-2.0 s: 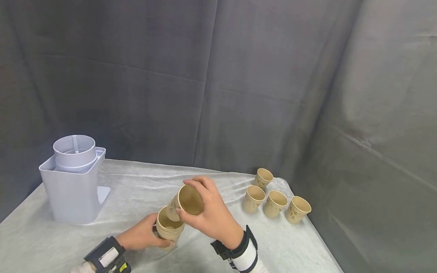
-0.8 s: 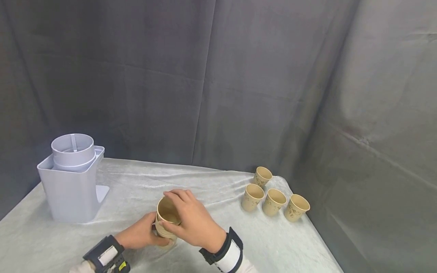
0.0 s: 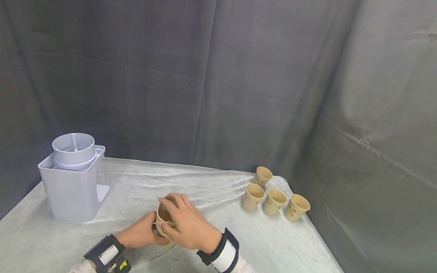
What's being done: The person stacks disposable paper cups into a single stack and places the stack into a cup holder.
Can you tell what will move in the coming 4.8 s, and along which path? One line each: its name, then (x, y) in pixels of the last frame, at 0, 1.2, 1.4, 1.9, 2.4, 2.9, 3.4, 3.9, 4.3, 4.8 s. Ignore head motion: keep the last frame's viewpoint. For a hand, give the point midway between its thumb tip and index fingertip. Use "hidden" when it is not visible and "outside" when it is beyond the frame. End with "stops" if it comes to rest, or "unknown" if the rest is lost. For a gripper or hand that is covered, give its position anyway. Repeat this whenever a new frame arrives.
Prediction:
right hand: (163, 205) (163, 208) (163, 209) (176, 198) (215, 179) (238, 181) (244, 185) stops

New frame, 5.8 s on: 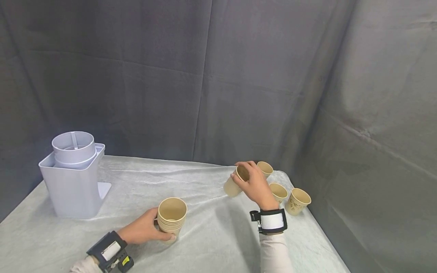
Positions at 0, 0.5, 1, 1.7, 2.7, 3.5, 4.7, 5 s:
tan paper cup: (236, 181) (226, 182) (216, 182) (180, 199) (172, 207) (167, 211) (170, 212) hidden
right hand: (234, 169) (225, 168) (218, 168) (182, 185) (166, 199) (162, 204) (165, 204) (194, 179)

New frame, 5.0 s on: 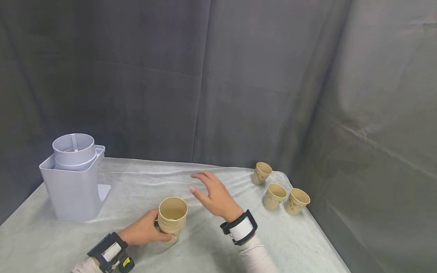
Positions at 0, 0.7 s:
right hand: (194, 180) (255, 170)

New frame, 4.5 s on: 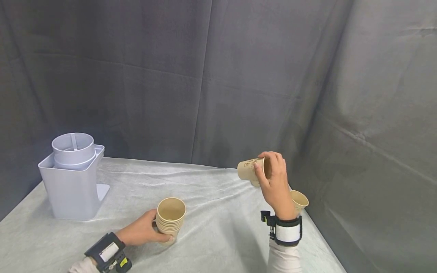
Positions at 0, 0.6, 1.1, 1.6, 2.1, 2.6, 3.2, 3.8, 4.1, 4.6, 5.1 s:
tan paper cup: (254, 169) (224, 176) (193, 190) (176, 205) (171, 208) (168, 211) (165, 213) (166, 212) (167, 211) hidden hidden
right hand: (255, 159) (228, 167) (195, 182) (174, 194) (165, 200) (162, 203) (160, 207) (160, 207) (163, 207) (174, 201) (212, 174)

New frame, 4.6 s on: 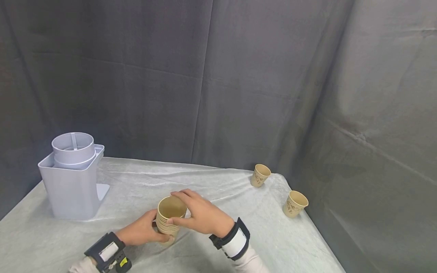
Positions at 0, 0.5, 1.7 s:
right hand: (174, 201) (212, 174) (270, 174)

